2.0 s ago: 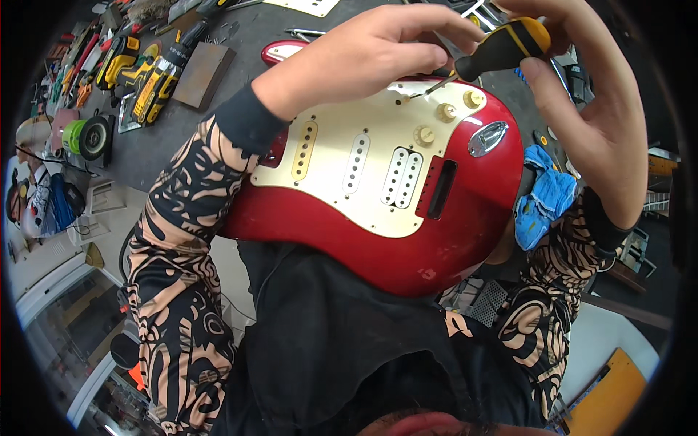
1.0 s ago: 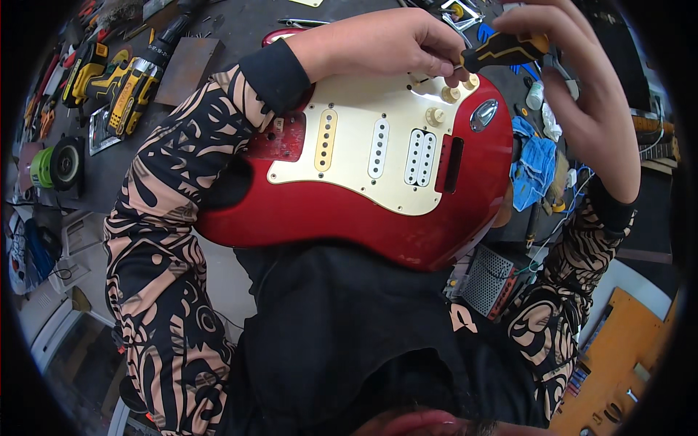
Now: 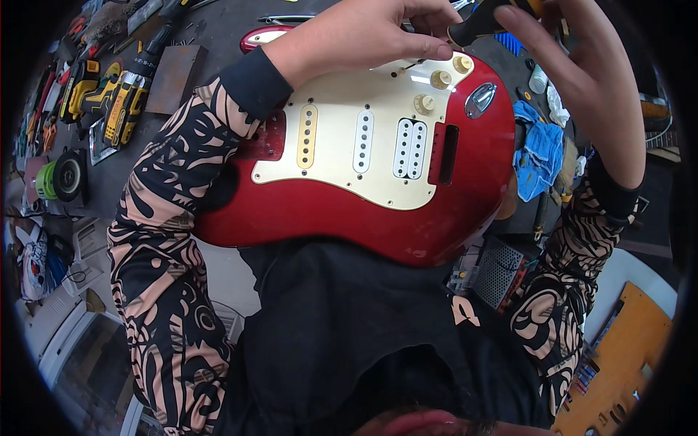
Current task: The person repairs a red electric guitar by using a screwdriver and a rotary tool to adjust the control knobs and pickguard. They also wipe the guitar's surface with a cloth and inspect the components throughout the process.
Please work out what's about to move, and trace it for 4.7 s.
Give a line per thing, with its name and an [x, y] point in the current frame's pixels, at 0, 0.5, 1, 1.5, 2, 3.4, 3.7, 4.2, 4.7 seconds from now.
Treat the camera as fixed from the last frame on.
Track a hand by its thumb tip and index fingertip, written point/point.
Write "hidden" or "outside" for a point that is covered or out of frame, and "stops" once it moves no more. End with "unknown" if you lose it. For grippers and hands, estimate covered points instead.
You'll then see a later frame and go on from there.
black and yellow screwdriver: [478, 23] [497, 83] [507, 141] [560, 74] [432, 34] [454, 20] [445, 17] [459, 38] [432, 22]
left hand: [452, 51]/[455, 45] [459, 58]/[457, 53] [468, 85]/[477, 77] [496, 69]/[509, 60] [408, 64]/[407, 54] [417, 66]/[411, 58] [407, 65]/[406, 54] [417, 69]/[418, 56] [413, 76]/[415, 59]
right hand: [521, 44]/[515, 13] [519, 18]/outside [515, 144]/[527, 106] [572, 85]/[578, 66] outside outside outside [533, 32]/outside [523, 21]/outside

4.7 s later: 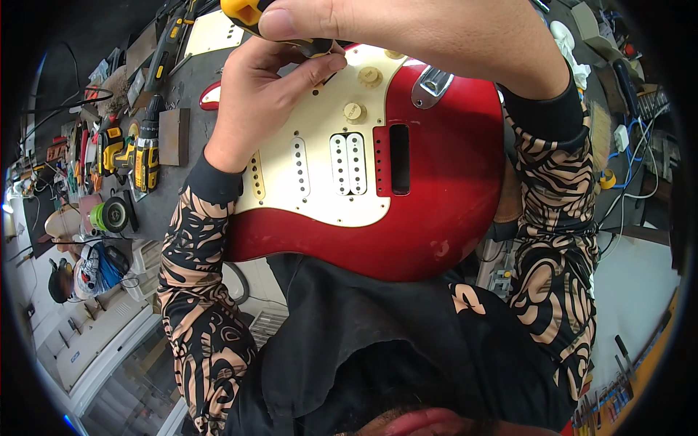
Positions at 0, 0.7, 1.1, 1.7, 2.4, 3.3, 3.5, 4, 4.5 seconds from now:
black and yellow screwdriver: [286, 35] [270, 26] [282, 30] [286, 24] [309, 42] [296, 26] [296, 24] [299, 20] [181, 18]
left hand: [333, 65]/[332, 47] [328, 58]/[330, 44] [328, 59]/[327, 45] [331, 66]/[333, 47] [332, 60]/[331, 48] [323, 58]/[324, 38] [323, 57]/[323, 39] [324, 56]/[324, 37] [217, 30]/[216, 16]
right hand: [287, 16]/outside [265, 12]/outside [297, 14]/outside [264, 19]/outside [252, 38]/outside outside outside outside [365, 49]/[364, 43]

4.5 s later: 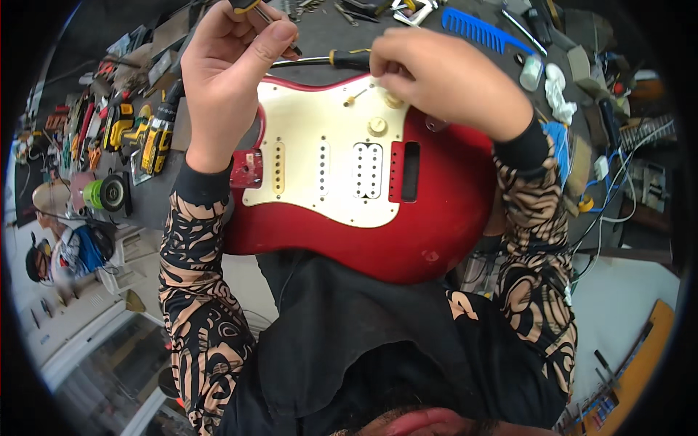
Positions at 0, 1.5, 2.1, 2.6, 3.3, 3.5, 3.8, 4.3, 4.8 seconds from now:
black and yellow screwdriver: [249, 7] [338, 30] [357, 33] [347, 36] [345, 34] [313, 24] [300, 20] [336, 13] [328, 17]
left hand: [280, 29]/[281, 16] [366, 72]/[358, 64] [372, 73]/[367, 60] [360, 72]/[361, 60] [359, 74]/[360, 61] [350, 65]/[353, 54] [338, 43]/[337, 34] [358, 49]/[353, 38] [351, 49]/[347, 40]
right hand: [394, 75]/[392, 70] [398, 68]/[380, 71] [401, 71]/[380, 73] [401, 85]/[387, 84] [398, 75]/[384, 77] [399, 68]/[380, 72] [382, 76]/[383, 75] stops

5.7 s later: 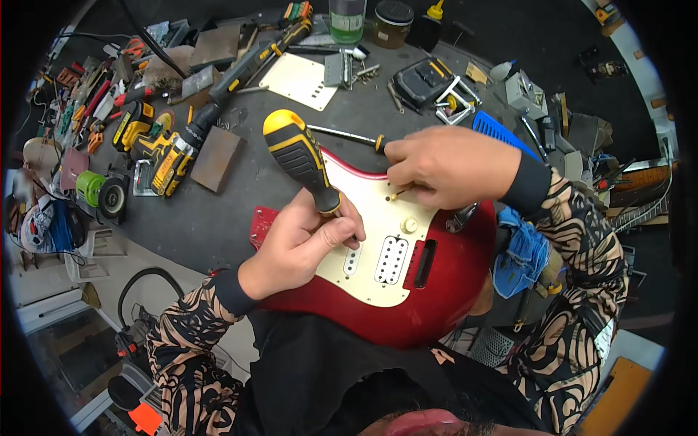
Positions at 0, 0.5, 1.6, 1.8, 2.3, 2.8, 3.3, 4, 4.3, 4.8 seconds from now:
black and yellow screwdriver: [305, 169] [319, 160] [332, 149] [329, 149] [318, 159] [300, 167] [299, 164] [319, 158] [287, 150] [382, 119]
left hand: [348, 219]/[343, 215] [351, 217]/[348, 203] [355, 213]/[353, 193] [357, 211]/[353, 194] [352, 212]/[345, 200] [348, 214]/[341, 201] [349, 213]/[339, 199] [351, 217]/[344, 196] [349, 193]/[348, 181] [398, 172]/[403, 158]
right hand: [413, 194]/[408, 184] [416, 184]/[412, 176] [423, 190]/[427, 187] [425, 192]/[425, 188] [421, 188]/[423, 184] [419, 195]/[423, 193] [421, 192]/[426, 191] [421, 184]/[425, 180] [438, 173]/[434, 171] [427, 162]/[416, 159]

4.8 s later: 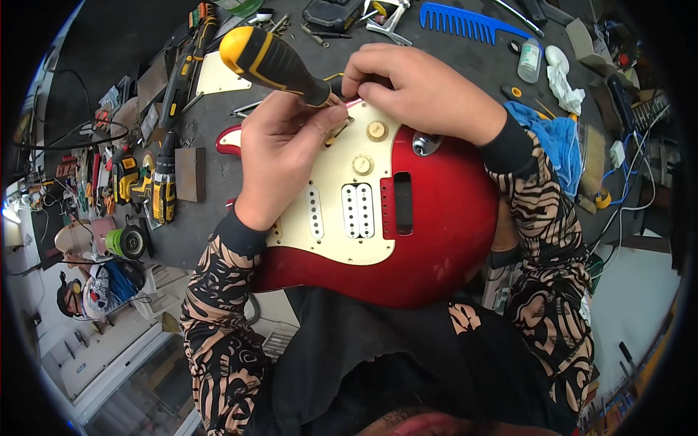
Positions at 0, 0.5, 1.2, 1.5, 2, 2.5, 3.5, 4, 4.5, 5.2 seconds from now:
black and yellow screwdriver: [286, 72] [278, 89] [277, 118] [279, 110] [297, 107] [273, 93] [253, 63] [238, 62] [267, 71] [279, 69]
left hand: [333, 115]/[330, 98] [326, 120]/[331, 107] [338, 125]/[338, 115] [337, 123]/[337, 113] [331, 127]/[334, 117] [327, 115]/[325, 99] [310, 92]/[305, 81] [298, 86]/[295, 78] [327, 111]/[316, 93] [329, 109]/[322, 89]
right hand: [368, 88]/[358, 88] [371, 89]/[357, 90] [386, 115]/[380, 115] [384, 139]/[379, 139] [396, 153]/[375, 131] [393, 154]/[376, 130] [359, 125]/[365, 120] outside outside outside

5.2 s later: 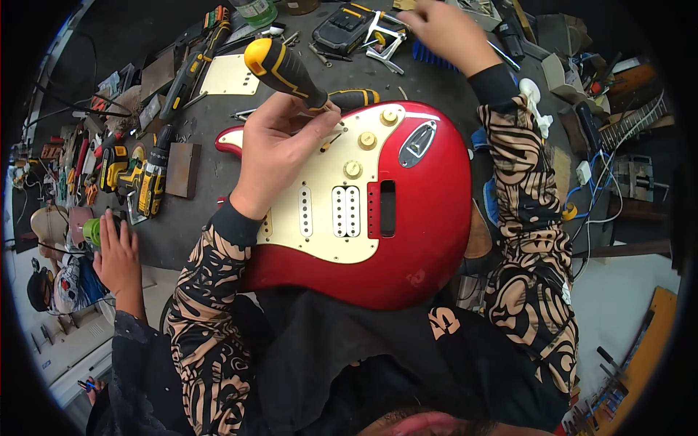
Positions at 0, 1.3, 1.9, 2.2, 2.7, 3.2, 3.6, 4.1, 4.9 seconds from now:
black and yellow screwdriver: [292, 77] [323, 88] [331, 99] [340, 99] [338, 96] [337, 97] [340, 97] hidden hidden
small flat-edged metal tool: hidden [378, 138] [370, 142] [378, 136] [457, 67] [381, 121] [370, 141] [364, 146] [362, 142]
left hand: [331, 119]/[326, 101] [337, 122]/[340, 80] [337, 124]/[340, 86] [339, 125]/[341, 88] [339, 125]/[340, 92] [341, 125]/[340, 94] [343, 121]/[341, 92] [345, 117]/[341, 91] [345, 114]/[339, 85]
right hand: [412, 17]/[428, 19] [393, 131]/[386, 125] [389, 136]/[383, 133] [397, 129]/[390, 127] [504, 43]/[487, 38] [396, 124]/[392, 100] [385, 143]/[376, 130] [381, 142]/[369, 134] [388, 135]/[365, 131]

